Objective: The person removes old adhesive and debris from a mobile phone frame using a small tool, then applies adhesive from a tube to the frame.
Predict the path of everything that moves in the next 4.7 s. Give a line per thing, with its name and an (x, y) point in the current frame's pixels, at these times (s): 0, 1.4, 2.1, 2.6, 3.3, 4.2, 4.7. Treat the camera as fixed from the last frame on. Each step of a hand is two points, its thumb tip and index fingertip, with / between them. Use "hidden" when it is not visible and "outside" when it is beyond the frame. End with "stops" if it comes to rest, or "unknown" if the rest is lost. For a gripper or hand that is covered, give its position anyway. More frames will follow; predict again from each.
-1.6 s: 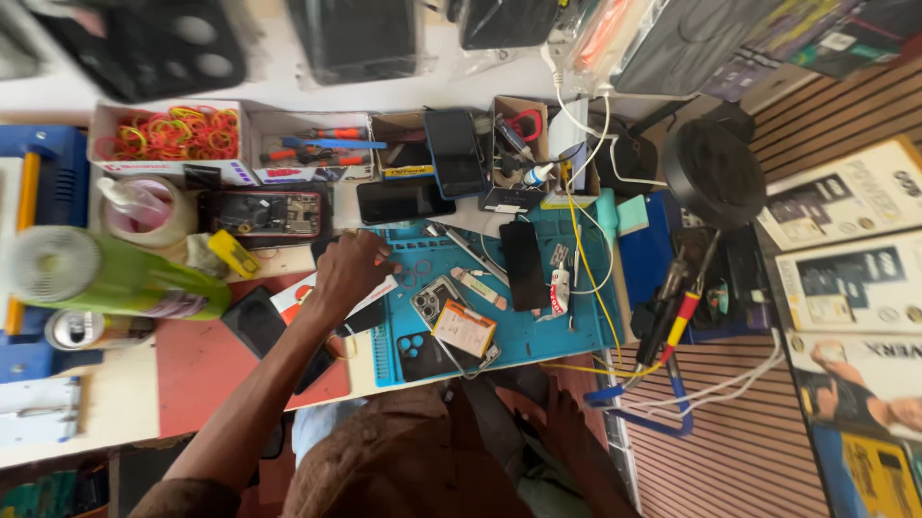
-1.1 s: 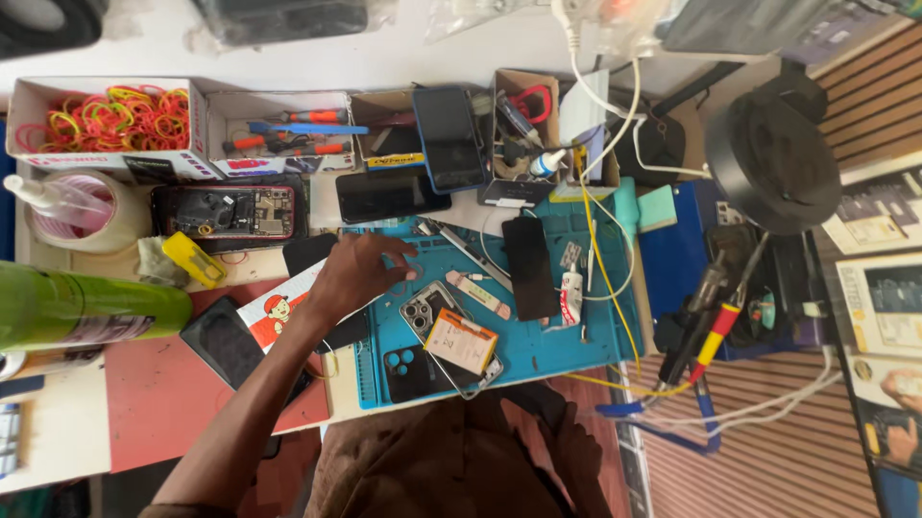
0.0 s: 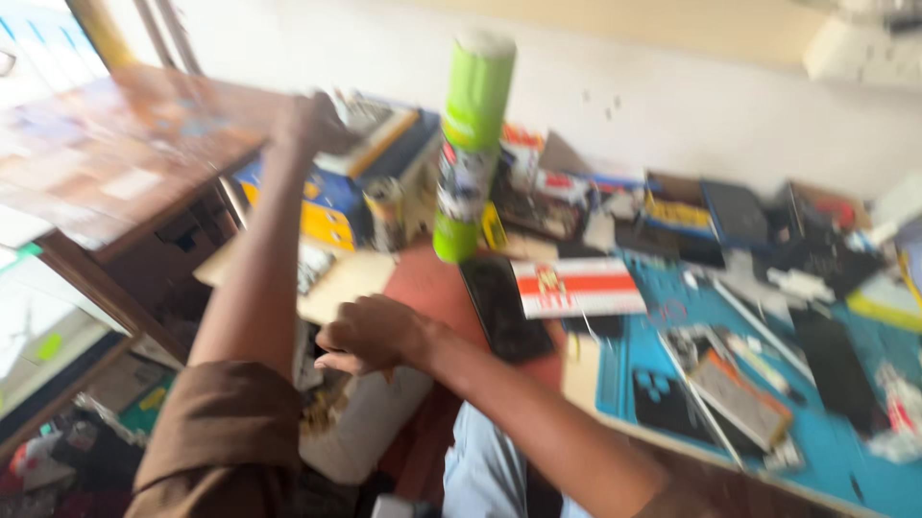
phone frame with grey inner plate: hidden (352, 127) (355, 135) (365, 119) (366, 127) (318, 97) (482, 254)
phone display with green backing: hidden hidden hidden hidden hidden (321, 93) (476, 249)
left hand: (360, 142)/(326, 122) (358, 145)/(328, 125) (330, 137)/(323, 127) (364, 147)/(342, 131) (365, 148)/(334, 140) (293, 96)/(305, 97) (406, 261)/(436, 212)
right hand: (324, 367)/(335, 352) (308, 349)/(336, 347) (347, 236)/(331, 209) (333, 237)/(317, 211) (337, 232)/(327, 213) (329, 247)/(339, 243) (533, 257)/(567, 209)

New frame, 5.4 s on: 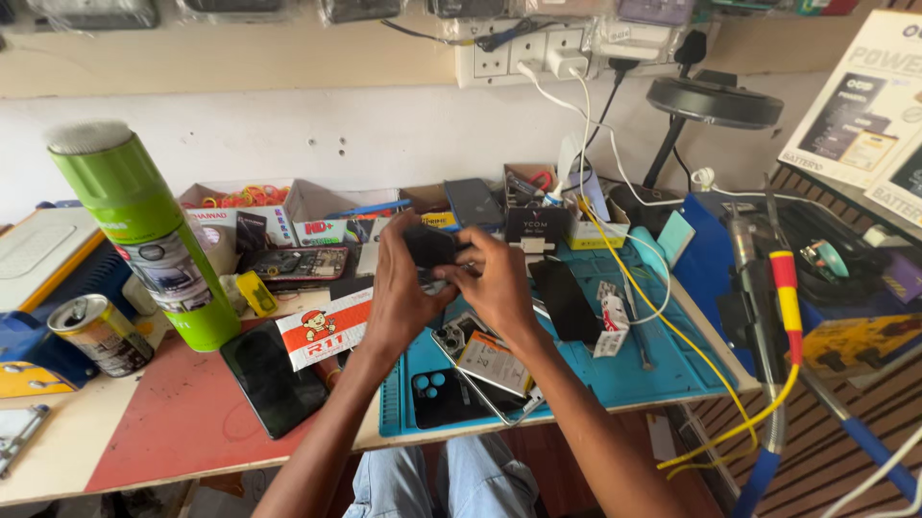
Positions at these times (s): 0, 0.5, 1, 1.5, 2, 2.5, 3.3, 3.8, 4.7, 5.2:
phone frame with grey inner plate: (431, 253) (432, 266) (426, 266) (420, 270) (386, 300) (393, 306) (438, 333) (441, 324) stops
phone display with green backing: (431, 250) (432, 268) (429, 271) (425, 275) (389, 303) (393, 310) (439, 335) (441, 327) stops
flat metal pry tool with white label: (518, 331) (518, 331) (518, 331) (518, 331) hidden hidden (533, 279) (559, 290) (529, 270) (529, 279)
opened phone chassis with orange battery: (491, 364) (491, 364) (491, 364) (491, 364) (491, 364) (491, 367) (523, 339) stops
black phone back cover: (448, 397) (448, 397) (448, 397) (448, 397) (448, 397) (452, 408) (385, 411) stops
left hand: (458, 283)/(413, 216) (456, 287)/(413, 238) (460, 286)/(429, 238) (450, 290)/(420, 241) (426, 315)/(383, 278) (429, 312)/(390, 273) (468, 348)/(434, 302) (477, 338)/(412, 284) (480, 345)/(420, 299) (479, 338)/(426, 300)
right hand: (437, 270)/(450, 244) (457, 280)/(457, 234) (557, 256)/(559, 239) (546, 329)/(540, 316) (535, 308)/(539, 303) (475, 438)/(468, 368) (527, 300)/(536, 270) (546, 296)/(530, 296) (470, 309)/(478, 292) (464, 311)/(472, 298)

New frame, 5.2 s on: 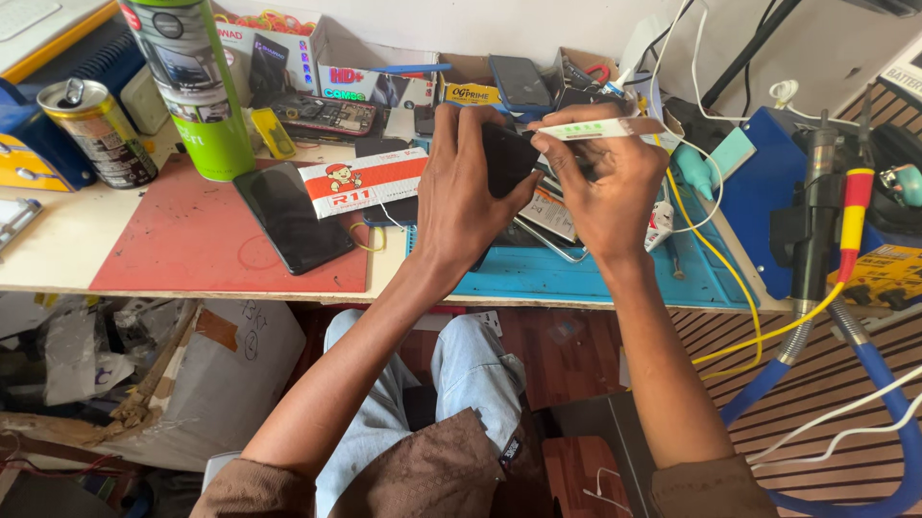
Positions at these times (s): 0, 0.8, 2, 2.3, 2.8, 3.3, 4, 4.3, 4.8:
phone frame with grey inner plate: (506, 158) (508, 162) (519, 168) (534, 175) (533, 168) (535, 172) (515, 173) (523, 171) (504, 170)
phone display with green backing: (506, 161) (508, 165) (520, 171) (535, 178) (533, 171) (536, 175) (515, 176) (523, 173) (504, 173)
flat metal pry tool with white label: (595, 129) (591, 83) (602, 58) (464, 100) (449, 85) (459, 75) (423, 118) (376, 148) (415, 112)
red and white R11 card: (366, 181) (366, 181) (366, 181) (366, 181) (375, 146) (375, 118) (368, 156) (368, 151) (368, 142)
left hand: (537, 177)/(493, 117) (539, 176)/(508, 120) (537, 170)/(518, 127) (547, 188)/(544, 146) (548, 202)/(554, 136) (550, 202)/(556, 137) (531, 181)/(511, 133) (547, 193)/(540, 144) (532, 184)/(514, 138)
right hand: (538, 132)/(551, 117) (536, 126)/(546, 99) (567, 104)/(569, 69) (453, 125)/(452, 120) (422, 123)/(432, 117) (422, 101)/(432, 114) (420, 168)/(413, 135) (406, 171)/(346, 162) (411, 170)/(348, 149)

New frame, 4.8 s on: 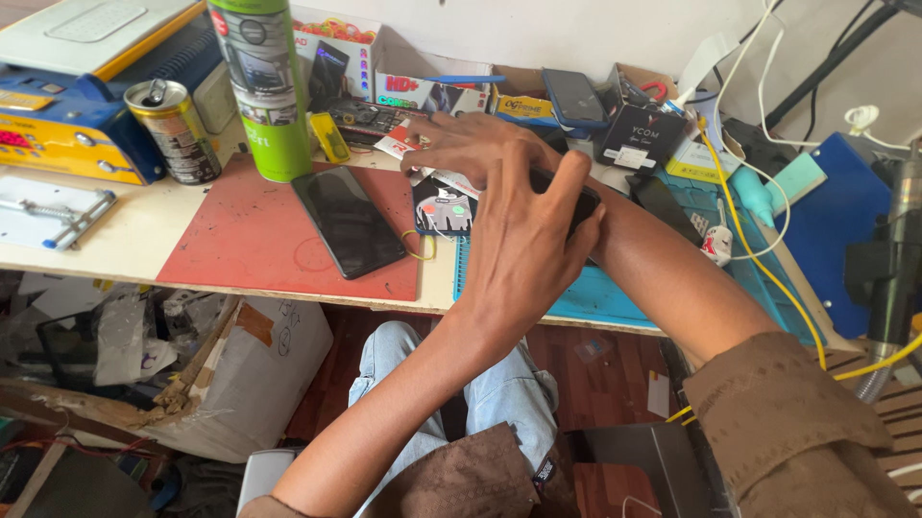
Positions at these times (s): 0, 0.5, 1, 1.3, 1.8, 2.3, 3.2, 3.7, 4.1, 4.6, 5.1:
flat metal pry tool with white label: (472, 128) (518, 92) (568, 52) (740, 132) (699, 194) (669, 206) (637, 266) (679, 175) (664, 170) (650, 188) (652, 197)
red and white R11 card: (425, 157) (425, 155) (450, 165) stops
left hand: (596, 211)/(582, 164) (590, 215)/(572, 174) (584, 218)/(570, 169) (585, 212)/(579, 160) (583, 213)/(577, 154) (578, 216)/(574, 152) (578, 209)/(572, 155) (590, 220)/(559, 168) (586, 221)/(563, 173) (573, 213)/(564, 174) (586, 224)/(569, 171)
right hand: (462, 186)/(403, 162) (450, 183)/(408, 163) (547, 73)/(533, 68) (746, 120)/(682, 125) (612, 197)/(627, 172) (591, 191)/(602, 169) (597, 201)/(595, 189) (598, 197)/(600, 175) (609, 201)/(594, 178) (594, 202)/(595, 186) (590, 208)/(594, 191)

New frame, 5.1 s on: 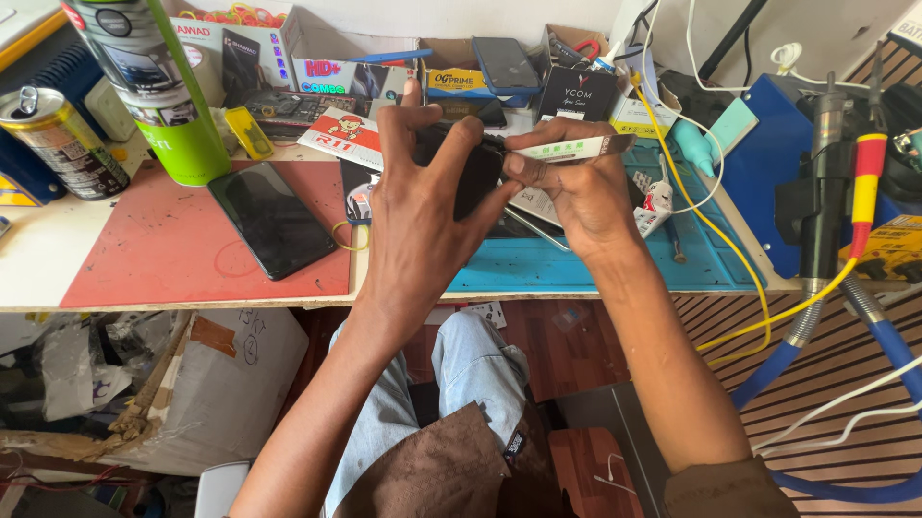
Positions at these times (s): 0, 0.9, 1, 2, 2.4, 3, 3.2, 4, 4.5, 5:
phone frame with grey inner plate: (468, 165) (462, 191) (464, 191) (467, 192) (467, 190) (460, 172) (466, 154) (420, 181) (409, 182) (412, 181)
phone display with green backing: (468, 170) (462, 196) (464, 196) (467, 198) (466, 197) (463, 179) (466, 157) (423, 181) (410, 182) (414, 181)
flat metal pry tool with white label: (569, 148) (528, 237) (525, 248) (525, 253) (530, 171) (516, 142) stops
left hand: (506, 184)/(477, 129) (480, 135)/(447, 135) (482, 139)/(449, 139) (483, 133)/(439, 161) (485, 140)/(459, 153) (494, 125)/(459, 136) (513, 147)/(457, 125) (365, 101)/(430, 85) (319, 92)/(409, 76) (326, 92)/(417, 77)
right hand: (514, 168)/(518, 149) (477, 243)/(484, 229) (474, 250)/(482, 238) (475, 259)/(481, 248) (512, 207)/(522, 168) (515, 202)/(528, 155) (422, 256)/(484, 170) (440, 232)/(475, 158) (502, 198)/(486, 158) (493, 211)/(480, 167)

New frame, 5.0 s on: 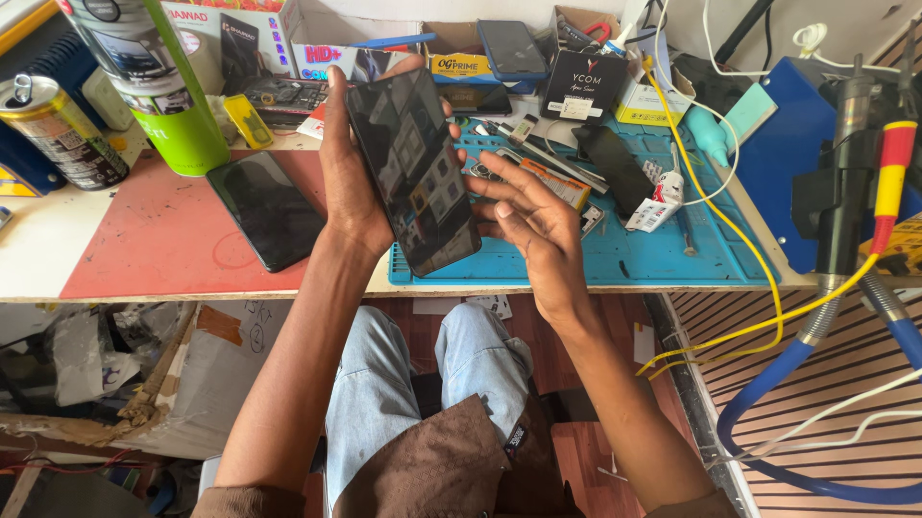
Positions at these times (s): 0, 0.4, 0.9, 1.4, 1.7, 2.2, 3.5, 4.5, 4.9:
phone frame with grey inner plate: (412, 173) (416, 175) (421, 177) (416, 172) (429, 161) (402, 145) (345, 140) (283, 129) outside
phone display with green backing: (413, 173) (417, 175) (423, 178) (442, 185) (484, 181) (537, 231) (546, 247) (572, 194) (449, 195)
left hand: (320, 78)/(417, 62) (327, 73)/(426, 63) (338, 75)/(434, 67) (342, 105)/(445, 86) (346, 131)/(443, 55) (286, 126)/(364, 17) (174, 121)/(248, 17) (97, 125)/(170, 20) outside
right hand: (496, 204)/(484, 157) (487, 214)/(482, 162) (449, 236)/(477, 167) (412, 250)/(473, 166) (441, 243)/(495, 163) (478, 262)/(543, 182) (500, 277)/(512, 249) (588, 232)/(577, 148) (512, 167)/(423, 171)

